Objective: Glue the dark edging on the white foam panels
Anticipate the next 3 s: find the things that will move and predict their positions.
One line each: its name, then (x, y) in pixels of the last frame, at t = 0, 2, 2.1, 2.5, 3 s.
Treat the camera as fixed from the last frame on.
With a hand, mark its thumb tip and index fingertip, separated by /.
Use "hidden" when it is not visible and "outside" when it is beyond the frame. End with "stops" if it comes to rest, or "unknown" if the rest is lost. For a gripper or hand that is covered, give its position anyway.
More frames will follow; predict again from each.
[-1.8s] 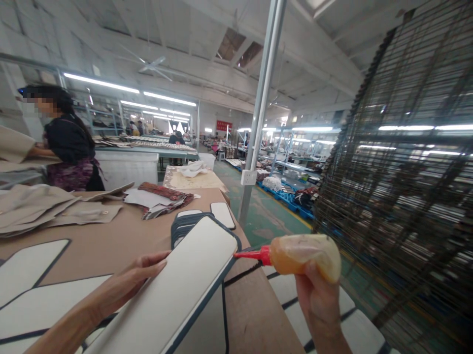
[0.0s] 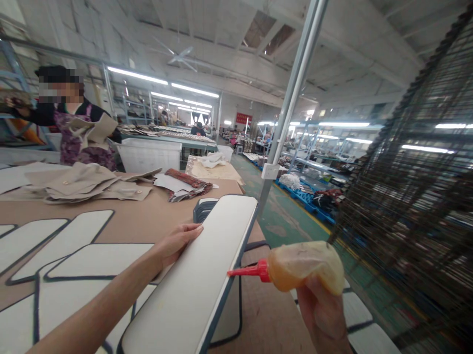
glue squeeze bottle with red nozzle: (297, 267) (298, 318) (315, 306) outside hidden
white foam panel with dark edging: (198, 277) (244, 262) (246, 267) (323, 329) outside
left hand: (213, 232)/(214, 231) (242, 243)/(242, 226) (249, 248)/(247, 229) (330, 307)/(316, 268) outside
right hand: (309, 267)/(316, 240) (314, 310)/(312, 291) (331, 306)/(330, 289) outside unknown

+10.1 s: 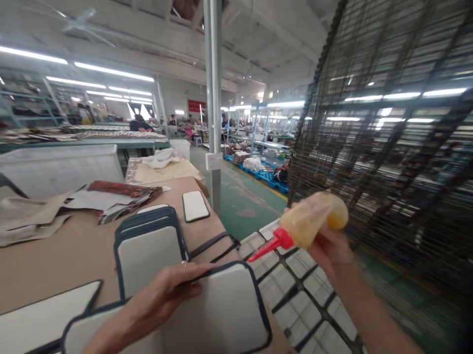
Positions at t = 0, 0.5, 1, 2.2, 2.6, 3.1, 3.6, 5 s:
glue squeeze bottle with red nozzle: (308, 221) (313, 218) (305, 229) (304, 237) (303, 239) (302, 232) (293, 226) (287, 240)
white foam panel with dark edging: (196, 320) (229, 330) (236, 353) outside outside outside (176, 351) (154, 353)
left hand: (201, 287)/(215, 270) (261, 305)/(275, 298) (280, 317)/(282, 308) (261, 324)/(266, 316) (254, 322)/(254, 317) (228, 313)/(244, 308) (205, 295)/(221, 274) (177, 281)/(193, 262)
right hand: (320, 220)/(309, 204) (325, 210)/(299, 194) (320, 218)/(284, 205) (310, 217)/(282, 214) (306, 212)/(283, 214) (320, 225)/(289, 207) (302, 225)/(292, 208) (294, 236)/(283, 218)

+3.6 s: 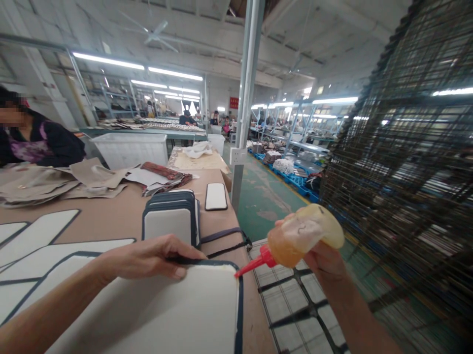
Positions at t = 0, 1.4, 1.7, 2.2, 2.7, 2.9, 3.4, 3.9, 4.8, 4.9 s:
glue squeeze bottle with red nozzle: (299, 237) (288, 251) (290, 254) (294, 260) (295, 252) (297, 242) (283, 246) (267, 249) (256, 254) (256, 255)
white foam panel with dark edging: (152, 313) (143, 307) (143, 306) (147, 297) (168, 276) (171, 273) (172, 274) (170, 279) (160, 291) (160, 289)
left hand: (189, 276)/(210, 263) (175, 256)/(193, 244) (176, 251)/(197, 244) (172, 246)/(192, 234) (180, 238)/(193, 226) (179, 239)/(190, 227) (177, 239)/(186, 227) (175, 238)/(182, 226) (174, 232)/(181, 221) (174, 230)/(181, 218)
right hand: (308, 239)/(303, 217) (296, 248)/(290, 225) (298, 255)/(291, 227) (303, 260)/(301, 225) (303, 253)/(312, 233) (306, 244)/(319, 226) (290, 246)/(302, 232) (273, 248)/(284, 231) (262, 254)/(272, 233) (262, 253)/(270, 233)

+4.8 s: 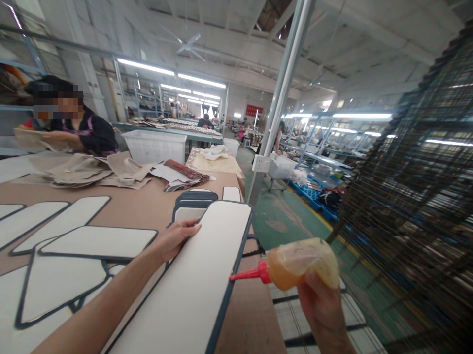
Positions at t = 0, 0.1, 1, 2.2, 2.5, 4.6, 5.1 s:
glue squeeze bottle with red nozzle: (297, 265) (297, 265) (301, 269) (301, 270) (305, 270) hidden (321, 254)
white foam panel with dark edging: (194, 285) (193, 284) (204, 266) (208, 246) (208, 239) (228, 235) (213, 245)
left hand: (208, 230)/(212, 220) (208, 228)/(212, 218) (215, 205)/(217, 202) (212, 196)/(215, 196) (209, 190)/(211, 192) (242, 208)/(240, 200) (222, 218)/(226, 214)

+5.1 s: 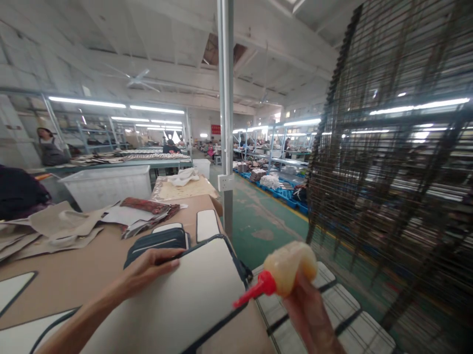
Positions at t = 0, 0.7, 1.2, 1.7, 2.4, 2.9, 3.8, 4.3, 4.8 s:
glue squeeze bottle with red nozzle: (287, 270) (275, 242) (276, 249) (278, 258) (283, 270) (286, 271) (282, 272) (269, 278) (271, 244)
white foam panel with dark edging: (174, 303) outside outside outside outside outside (143, 335) (148, 327) outside
left hand: (181, 263)/(188, 254) (168, 292)/(185, 284) unknown
right hand: (298, 265)/(287, 257) (281, 239)/(282, 229) (282, 247)/(280, 232) (285, 255)/(282, 245) (287, 262)/(273, 238) (290, 264)/(275, 237) (290, 271)/(299, 252) (278, 273)/(281, 248) (276, 243)/(270, 216)

